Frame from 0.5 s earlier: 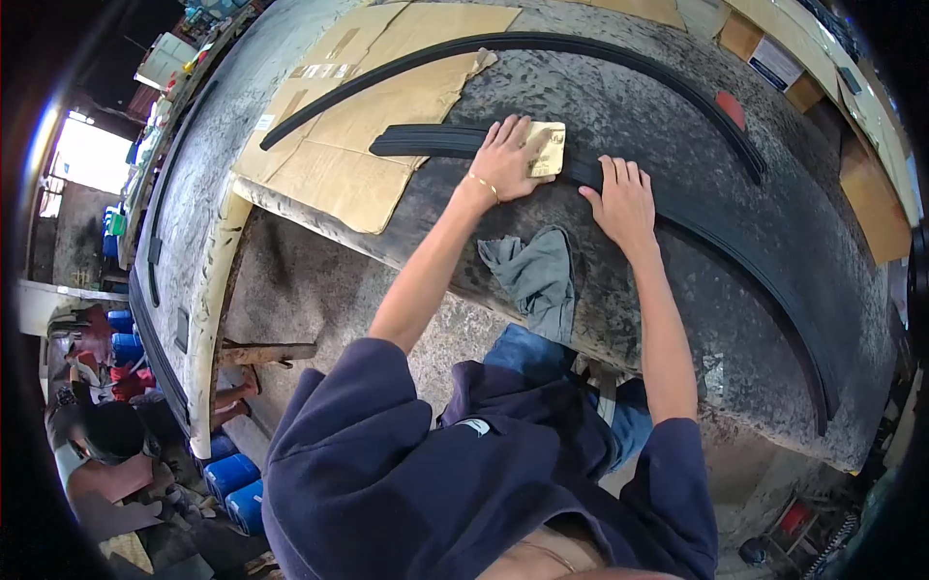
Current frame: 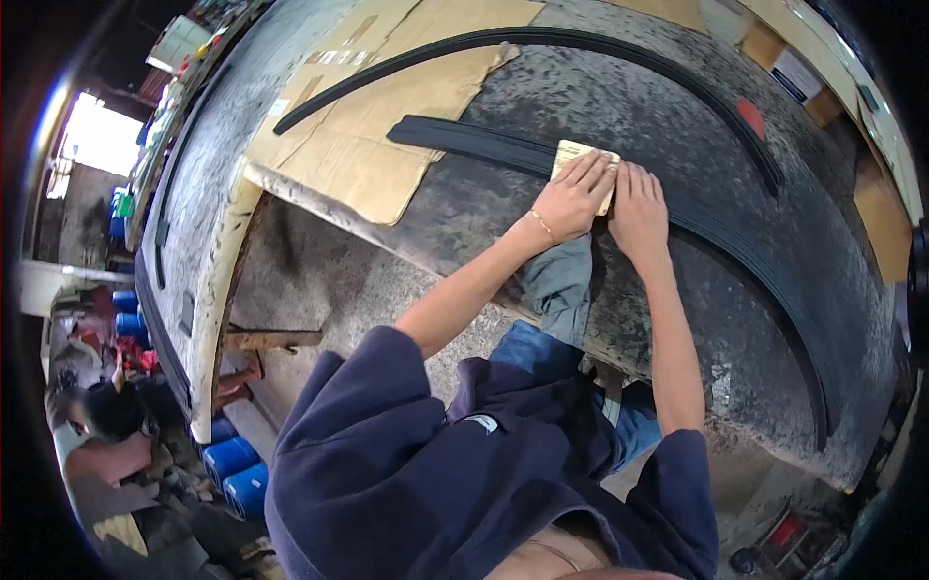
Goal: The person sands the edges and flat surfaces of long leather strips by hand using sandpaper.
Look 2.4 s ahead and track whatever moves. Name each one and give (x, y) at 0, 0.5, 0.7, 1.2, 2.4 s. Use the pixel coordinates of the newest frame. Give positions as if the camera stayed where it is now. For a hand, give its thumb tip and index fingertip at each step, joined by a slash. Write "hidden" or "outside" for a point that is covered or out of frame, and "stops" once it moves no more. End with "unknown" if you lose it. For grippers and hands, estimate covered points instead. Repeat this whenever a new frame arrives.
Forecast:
folded pale yellow sandpaper: (585, 171) (439, 125) (456, 136) (460, 130) (471, 127)
left hand: (592, 202)/(612, 169) (450, 143)/(457, 124) (465, 146)/(467, 126) (467, 152)/(473, 125) (474, 157)/(482, 129)
right hand: (604, 199)/(621, 164) (602, 195)/(621, 161) (605, 194)/(624, 162) (602, 196)/(623, 164) (551, 171)/(564, 136)

